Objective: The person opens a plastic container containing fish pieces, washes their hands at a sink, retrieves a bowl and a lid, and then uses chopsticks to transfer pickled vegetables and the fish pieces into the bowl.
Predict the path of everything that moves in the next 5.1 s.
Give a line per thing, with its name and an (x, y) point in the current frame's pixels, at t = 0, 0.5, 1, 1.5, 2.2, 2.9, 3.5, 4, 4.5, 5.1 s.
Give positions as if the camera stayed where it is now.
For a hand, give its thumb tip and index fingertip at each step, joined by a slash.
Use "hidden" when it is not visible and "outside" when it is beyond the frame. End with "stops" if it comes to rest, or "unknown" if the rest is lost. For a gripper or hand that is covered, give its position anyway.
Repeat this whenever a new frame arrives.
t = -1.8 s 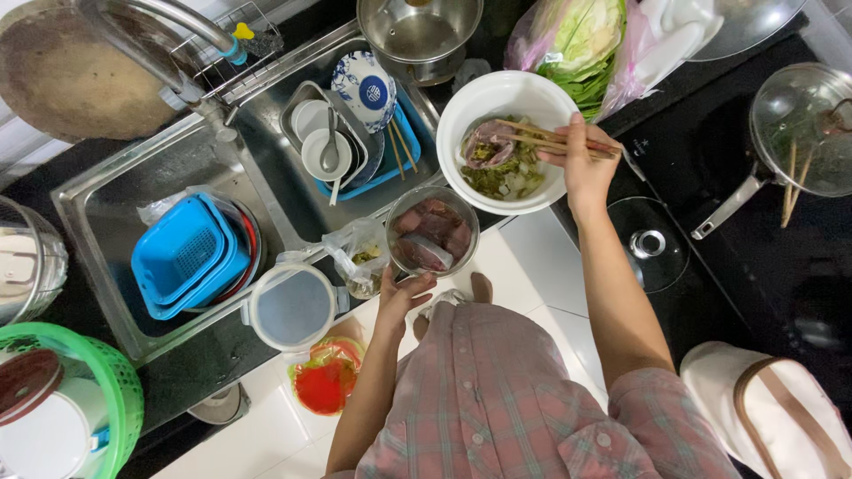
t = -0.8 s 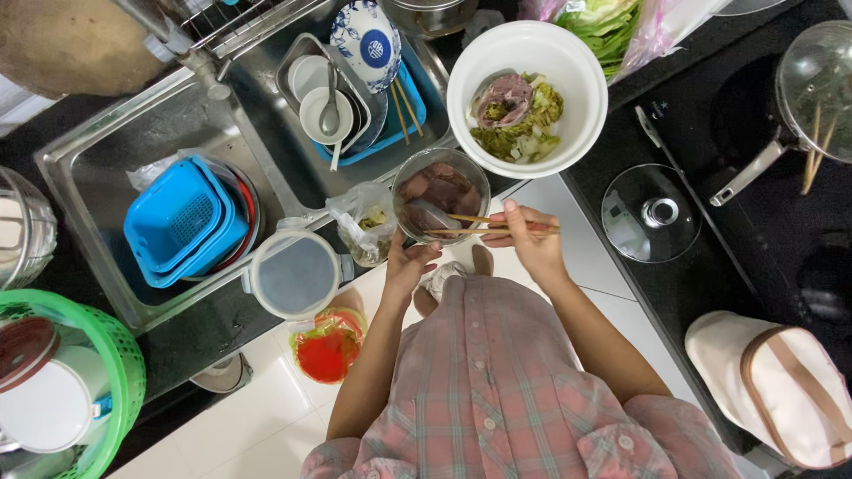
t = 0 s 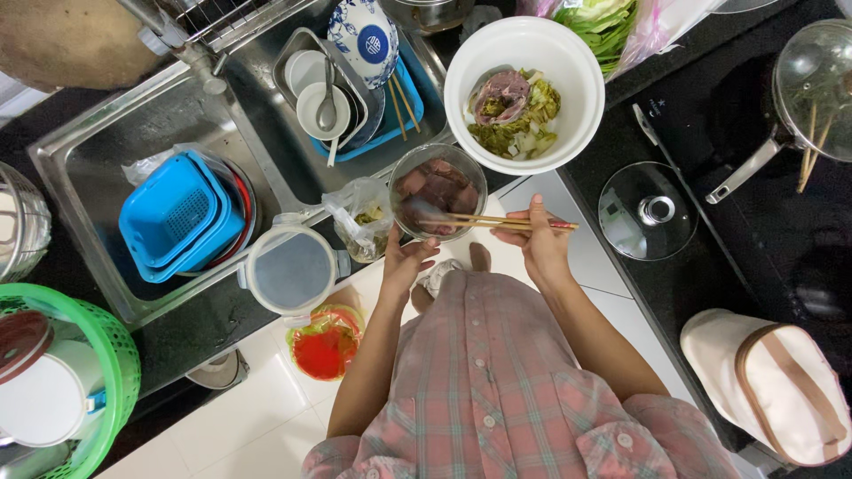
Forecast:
pair of wooden chopsticks: (506, 224) (493, 220) (532, 193) (604, 118) (604, 88) (526, 178) (502, 223) (451, 247) (458, 249) (445, 244)
raw fish piece: (427, 216) (426, 215) (461, 172) (517, 131) (512, 136) stops
right hand: (541, 197)/(515, 217) (515, 192)/(495, 215) (581, 177)/(560, 188) (653, 72)/(622, 105) (635, 43)/(612, 76) (533, 171)/(526, 170) (494, 213)/(491, 213) (447, 267)/(445, 244) (460, 267)/(458, 251) (441, 264)/(441, 242)

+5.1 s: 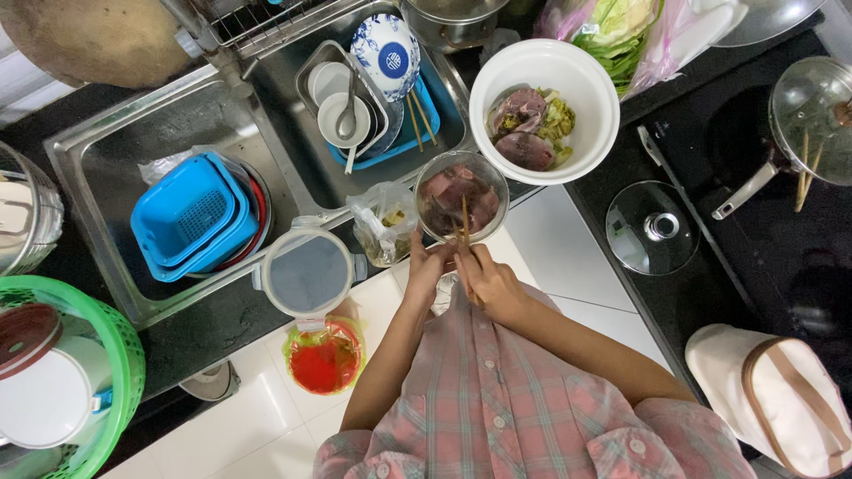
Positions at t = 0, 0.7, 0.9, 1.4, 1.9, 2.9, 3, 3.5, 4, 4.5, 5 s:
pair of wooden chopsticks: (466, 249) (518, 225) (523, 220) (513, 230) (503, 243) (490, 189) (500, 186) (526, 185) (541, 193) (655, 139) (640, 122)
raw fish piece: (453, 189) (449, 190) (450, 188) (449, 193) (446, 188) (443, 186) (442, 185) (441, 176) (469, 172) (574, 106) (556, 106)
right hand: (461, 268)/(462, 247) (517, 218)/(511, 221) (524, 210)/(517, 212) (511, 224)/(507, 224) (495, 242)/(495, 235) (494, 173)/(484, 183) (517, 168)/(501, 181) (555, 167)/(531, 179) (576, 185)/(563, 189) (701, 130)/(680, 137) (683, 104)/(653, 117)

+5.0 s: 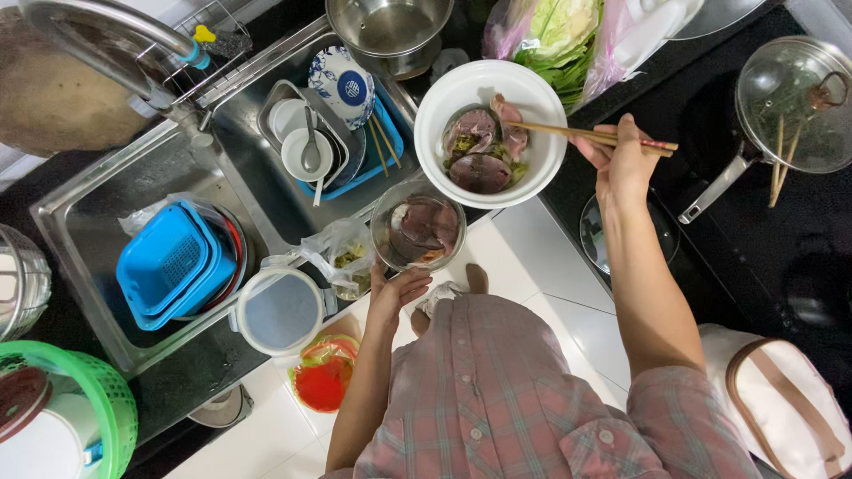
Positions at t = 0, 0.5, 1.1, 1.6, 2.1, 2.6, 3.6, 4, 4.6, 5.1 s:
pair of wooden chopsticks: (592, 136) (582, 148) (518, 162) (540, 195) (480, 264) (485, 251) (477, 252) (474, 266) (507, 239) (595, 202)
raw fish piece: (510, 126) (493, 131) (454, 153) stops
raw fish piece: (446, 225) (446, 225) (446, 225) (446, 225) (446, 225) (442, 212) (437, 219) (441, 215) (431, 211) (515, 145)
right hand: (630, 116)/(604, 130) (619, 129)/(595, 141) (546, 146)/(528, 152) (555, 172)/(537, 185) (469, 256)/(474, 268) (482, 241)/(478, 250) (467, 254)/(463, 249) (469, 258)/(459, 257) (539, 227)/(510, 236) (636, 187)/(596, 195)

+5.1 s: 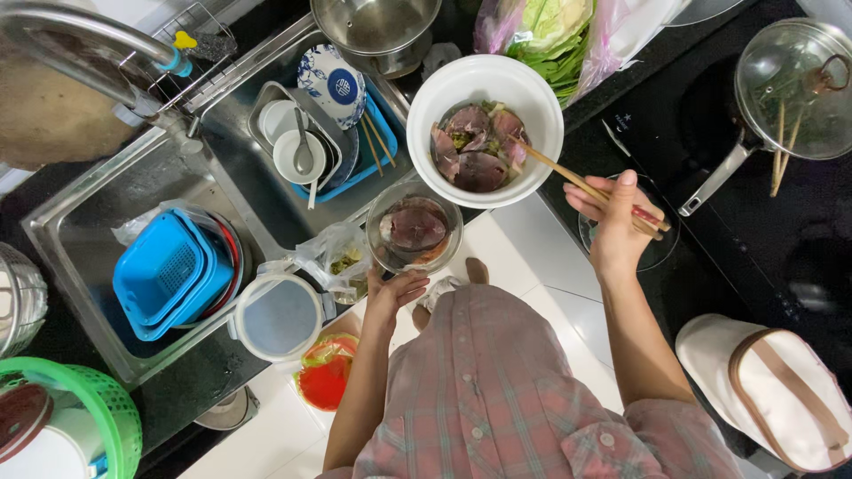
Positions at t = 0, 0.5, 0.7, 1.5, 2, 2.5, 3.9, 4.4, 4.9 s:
pair of wooden chopsticks: (592, 192) (564, 186) (559, 184) (496, 249) (485, 243) (484, 247) (493, 243) (480, 250) (462, 256)
raw fish piece: (510, 137) (480, 152) (478, 151) (478, 159) stops
right hand: (633, 175)/(594, 184) (601, 164)/(567, 176) (593, 167)/(561, 178) (498, 245)/(488, 237) (489, 225)/(475, 231) (500, 225)/(481, 239) (516, 223)/(495, 237) (471, 242)/(472, 242) (453, 258)/(447, 251)

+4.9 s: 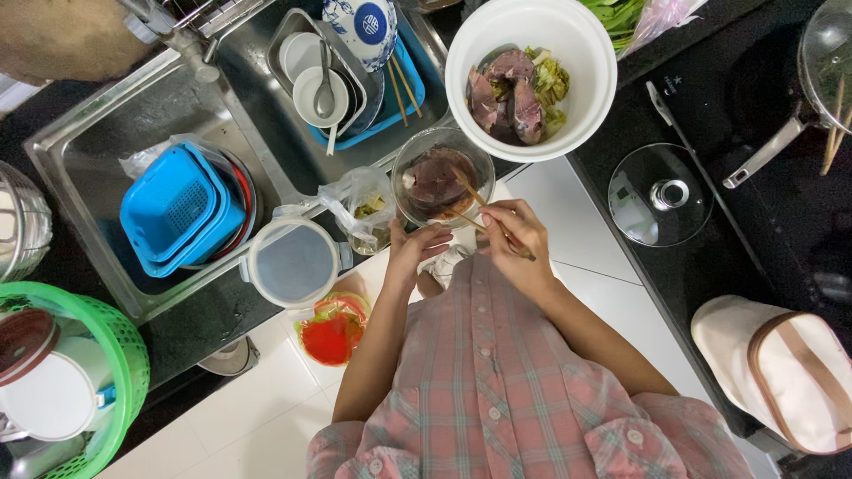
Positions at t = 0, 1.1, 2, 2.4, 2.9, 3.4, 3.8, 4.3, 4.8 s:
pair of wooden chopsticks: (493, 218) (467, 224) (480, 216) (493, 236) (504, 213) (522, 209) (523, 209) (522, 206) (445, 218)
left hand: (435, 227)/(409, 211) (433, 227)/(410, 218) (439, 233)/(408, 216) (433, 214)/(432, 205) (398, 191)/(394, 188) (391, 188)/(387, 187) (405, 213)/(402, 209) (434, 233)/(440, 218) (432, 234)/(436, 218)
right hand: (483, 219)/(476, 212) (463, 226)/(461, 211) (480, 215)/(480, 204) (479, 241)/(483, 230) (498, 195)/(498, 221) (548, 190)/(521, 206) (553, 191)/(524, 208) (554, 192)/(528, 207) (449, 247)/(451, 191)

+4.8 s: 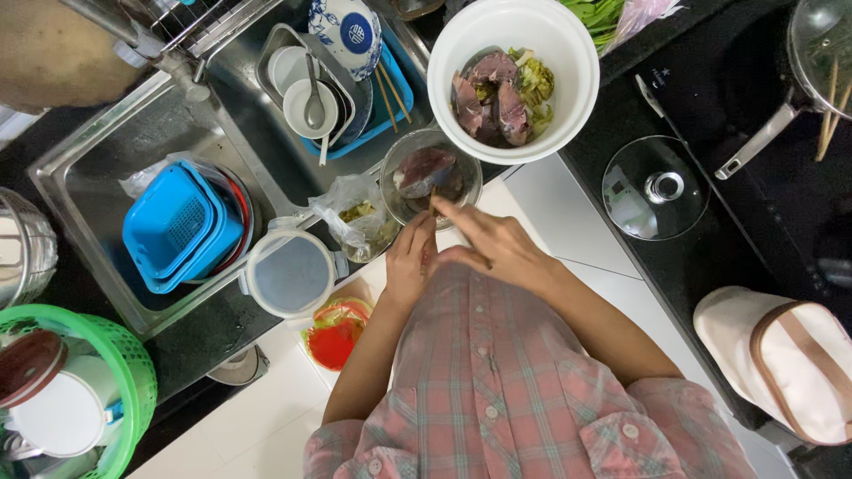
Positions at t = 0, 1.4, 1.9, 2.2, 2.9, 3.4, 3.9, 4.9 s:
pair of wooden chopsticks: (437, 220) (481, 220) (488, 221) (461, 217) (507, 176) (497, 178) (521, 161) (540, 155)
raw fish piece: (426, 170) (426, 169) (431, 167) (422, 168) (425, 169) (424, 173) (436, 157) (467, 142)
left hand: (427, 236)/(429, 220) (426, 215)/(407, 201) (432, 215)/(419, 194) (431, 219)/(406, 197) (426, 229)/(394, 206) (425, 232)/(386, 211) (420, 230)/(384, 197) (426, 226)/(396, 201)
right hand: (442, 248)/(440, 193) (488, 215)/(483, 213) (488, 227)/(482, 210) (466, 241)/(464, 219) (552, 156)/(524, 167) (537, 152)/(508, 169) (583, 136)/(549, 156) (600, 146)/(575, 156)

